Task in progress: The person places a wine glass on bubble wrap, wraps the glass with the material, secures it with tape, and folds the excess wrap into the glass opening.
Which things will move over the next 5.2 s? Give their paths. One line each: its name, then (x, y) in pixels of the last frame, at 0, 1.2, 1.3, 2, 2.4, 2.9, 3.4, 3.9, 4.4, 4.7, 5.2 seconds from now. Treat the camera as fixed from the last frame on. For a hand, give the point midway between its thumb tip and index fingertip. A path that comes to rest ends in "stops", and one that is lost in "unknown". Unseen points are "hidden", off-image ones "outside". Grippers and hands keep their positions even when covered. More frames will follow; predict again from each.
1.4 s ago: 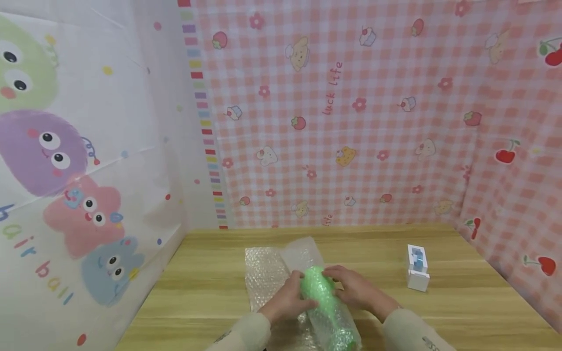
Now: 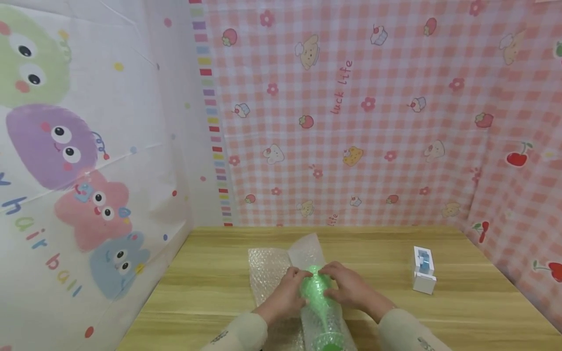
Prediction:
green wine glass: (321, 305) (314, 305) (314, 305) (310, 306) stops
left hand: (307, 282) (305, 280) (304, 280) (297, 280) stops
right hand: (318, 278) (312, 279) stops

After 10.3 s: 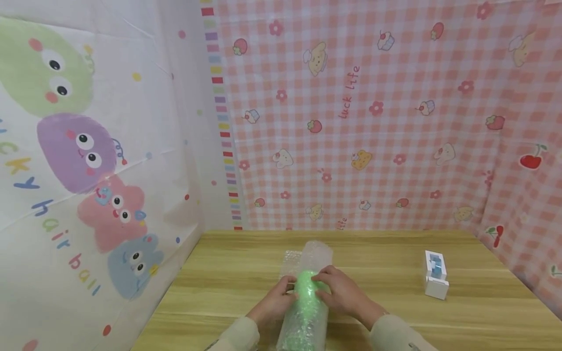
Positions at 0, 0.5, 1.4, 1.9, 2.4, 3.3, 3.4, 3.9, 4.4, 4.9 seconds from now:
clear bubble wrap sheet: (306, 297) (308, 298) (310, 299) (308, 299) (305, 299) (312, 300) stops

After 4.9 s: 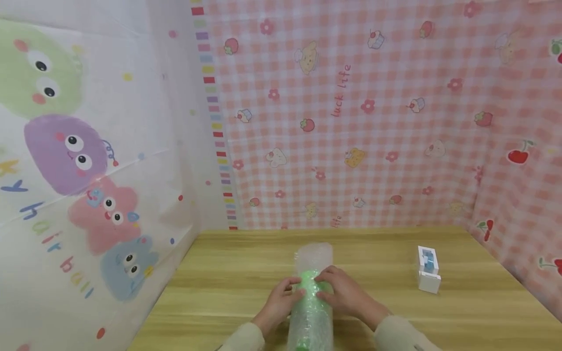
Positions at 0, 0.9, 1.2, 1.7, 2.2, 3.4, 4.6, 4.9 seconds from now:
green wine glass: (310, 309) (308, 308) (307, 308) (310, 307) (309, 307) (320, 307) (326, 307) (327, 308)
clear bubble wrap sheet: (311, 299) (309, 299) (308, 298) (311, 297) (310, 295) (320, 296) (325, 293) (325, 294)
right hand: (312, 283) (309, 283) (308, 283) (313, 282) (310, 281) (326, 284) (332, 282) (328, 286)

